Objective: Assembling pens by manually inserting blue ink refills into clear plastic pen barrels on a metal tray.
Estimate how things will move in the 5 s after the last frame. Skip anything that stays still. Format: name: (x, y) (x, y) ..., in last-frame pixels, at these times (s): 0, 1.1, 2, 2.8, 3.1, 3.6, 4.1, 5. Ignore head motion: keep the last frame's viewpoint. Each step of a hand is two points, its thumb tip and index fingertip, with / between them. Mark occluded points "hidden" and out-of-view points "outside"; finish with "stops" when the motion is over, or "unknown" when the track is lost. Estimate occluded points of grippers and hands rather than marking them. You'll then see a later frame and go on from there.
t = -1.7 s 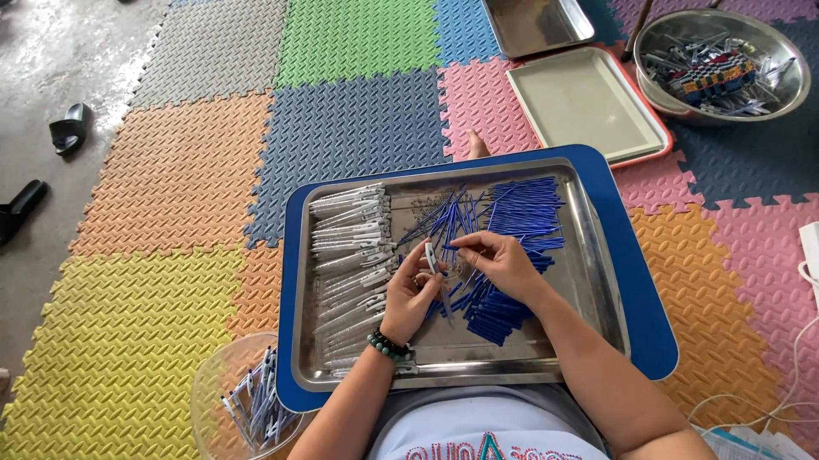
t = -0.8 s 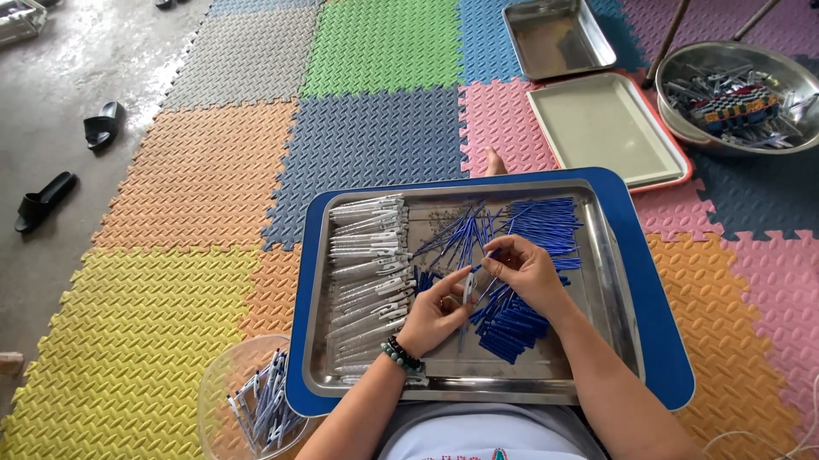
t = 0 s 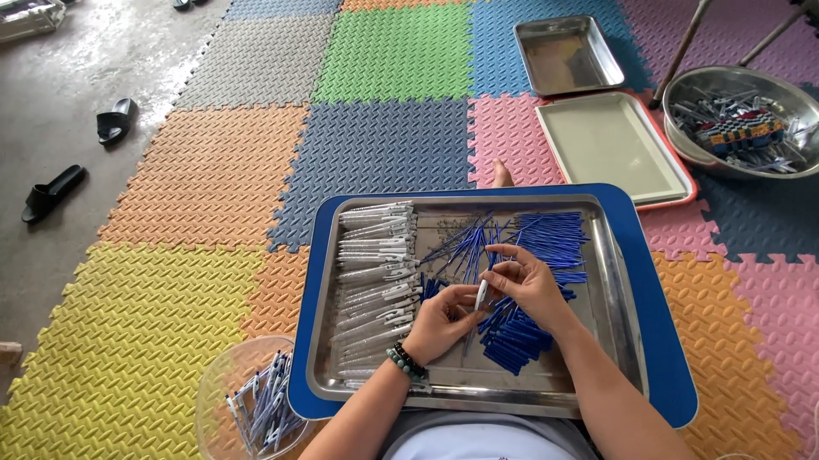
clear pen barrel with white clip: (477, 307) (487, 295) (484, 287) (481, 299) (481, 297) hidden hidden hidden
left hand: (479, 314)/(480, 287) (482, 312)/(485, 297) (476, 300)/(480, 289) (475, 306)/(481, 295) (473, 304)/(480, 294) (394, 282)/(395, 262) (258, 349)/(248, 339) (388, 322)/(391, 304)
right hand: (487, 276)/(488, 246) (505, 254)/(498, 248) (501, 250)/(492, 253) (501, 258)/(502, 270) (501, 257)/(498, 266) (508, 247)/(506, 244) (506, 282)/(515, 277) (510, 271)/(510, 263)

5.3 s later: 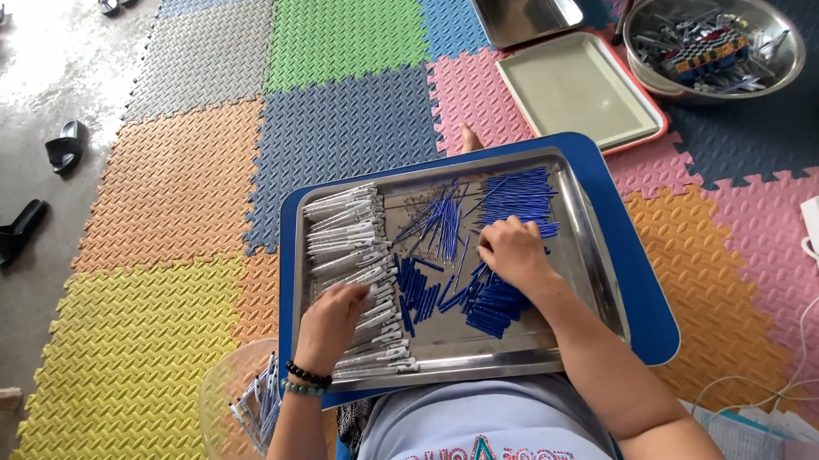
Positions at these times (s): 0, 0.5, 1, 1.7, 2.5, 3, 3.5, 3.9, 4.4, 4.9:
clear pen barrel with white clip: (362, 281) (461, 277) (457, 282) (443, 280) (449, 282) (454, 286) (456, 292) (438, 276) (444, 282) (451, 286)
thin blue ink refill: hidden hidden hidden (468, 265) (486, 220) (485, 229) (470, 252) hidden hidden hidden
short blue pen plunger: hidden hidden hidden hidden hidden hidden hidden (464, 293) (460, 242) (463, 249)
left hand: (365, 301)/(366, 290) (464, 273)/(460, 249) (457, 275)/(457, 255) (443, 264)/(439, 238) (451, 270)/(452, 246) (456, 277)/(460, 253) (458, 280)/(464, 256) (431, 261)/(431, 233) (442, 265)/(444, 241) (453, 276)/(457, 253)
right hand: (479, 249)/(486, 248) (468, 238)/(466, 224) (460, 253)/(459, 244) (470, 245)/(471, 246) (509, 201)/(509, 195) (504, 201)/(503, 195) (476, 231)/(476, 225) (471, 294)/(471, 286) (466, 247)/(465, 239) (470, 241)/(472, 228)

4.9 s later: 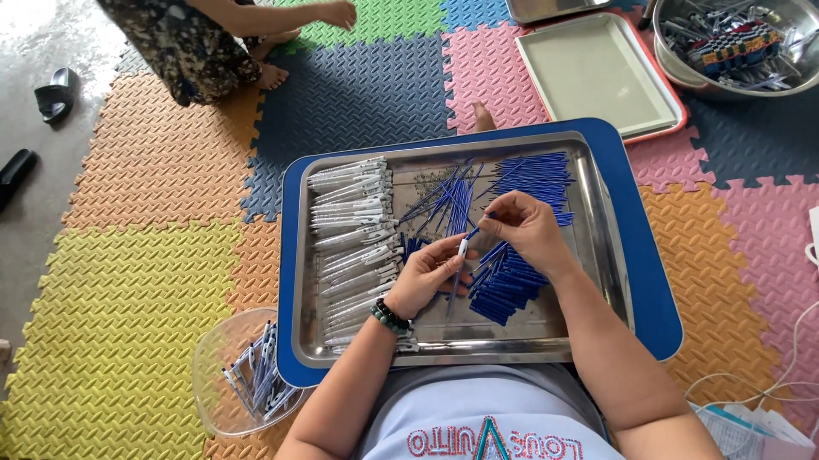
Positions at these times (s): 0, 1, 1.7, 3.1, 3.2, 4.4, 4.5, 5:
clear pen barrel with white clip: (458, 268) (463, 262) (465, 262) (404, 233) hidden hidden hidden hidden
left hand: (460, 258)/(466, 235) (461, 259)/(470, 248) (462, 265)/(469, 251) (403, 239)/(407, 220) (351, 238)/(346, 216) (355, 263)/(360, 245) (359, 262)/(363, 244) (361, 270)/(361, 258)

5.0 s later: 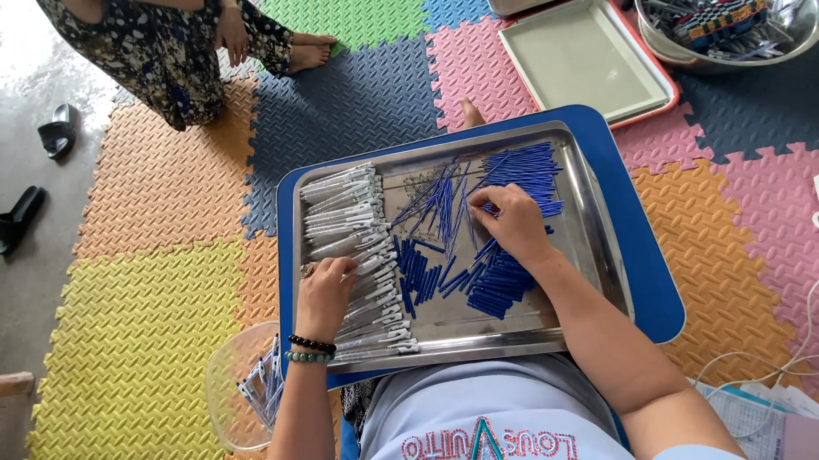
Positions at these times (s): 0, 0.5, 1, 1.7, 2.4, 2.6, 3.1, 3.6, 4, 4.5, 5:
clear pen barrel with white clip: (358, 262) (434, 246) (443, 253) (445, 255) (438, 254) (443, 256) (447, 260) (450, 262) (435, 256) (427, 251) (425, 248)
pile of short blue pen plungers: (499, 282) (499, 282) (499, 282) (499, 282) (499, 282) (499, 282) (499, 282) (499, 282) (499, 282) (477, 264) (462, 254)
left hand: (356, 280)/(355, 268) (440, 250)/(437, 231) (445, 258)/(445, 240) (445, 260)/(448, 239) (437, 258)/(437, 235) (442, 261)/(442, 239) (447, 265)/(448, 243) (449, 269)/(453, 247) (435, 259)/(437, 235) (426, 255)/(426, 232) (422, 252)/(423, 229)
right hand: (475, 210)/(470, 201) (479, 195)/(475, 190) (457, 214)/(454, 213) (460, 217)/(453, 216) (471, 222)/(469, 195) (477, 196)/(472, 189) (478, 192)/(477, 186) (475, 197)/(473, 190) (494, 268)/(489, 210) (474, 297)/(490, 239) (531, 240)/(531, 233)

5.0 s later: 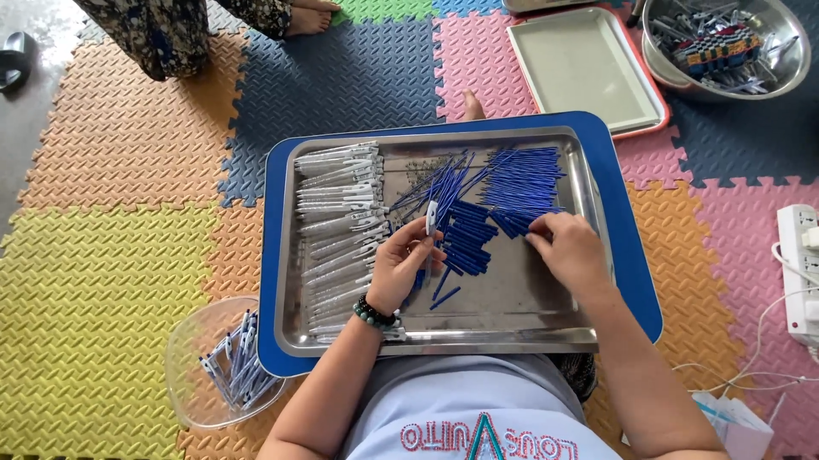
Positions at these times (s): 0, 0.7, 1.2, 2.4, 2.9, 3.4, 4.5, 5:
clear pen barrel with white clip: (430, 235) (440, 252) (442, 253) (458, 264) (458, 263) (456, 259) stops
short blue pen plunger: (525, 231) (469, 193) (459, 216) (471, 220) (473, 223) (470, 219) hidden hidden
left hand: (427, 239)/(430, 216) (438, 253)/(434, 207) (439, 256)/(434, 208) (455, 271)/(460, 238) (455, 270)/(460, 239) (453, 262)/(459, 235) stops
right hand: (532, 240)/(532, 232) (477, 203)/(484, 197) (470, 225)/(472, 211) (476, 206)/(473, 194) (475, 210)/(473, 205) (476, 205)/(473, 210) (467, 215)/(470, 224) (464, 215)/(472, 224)

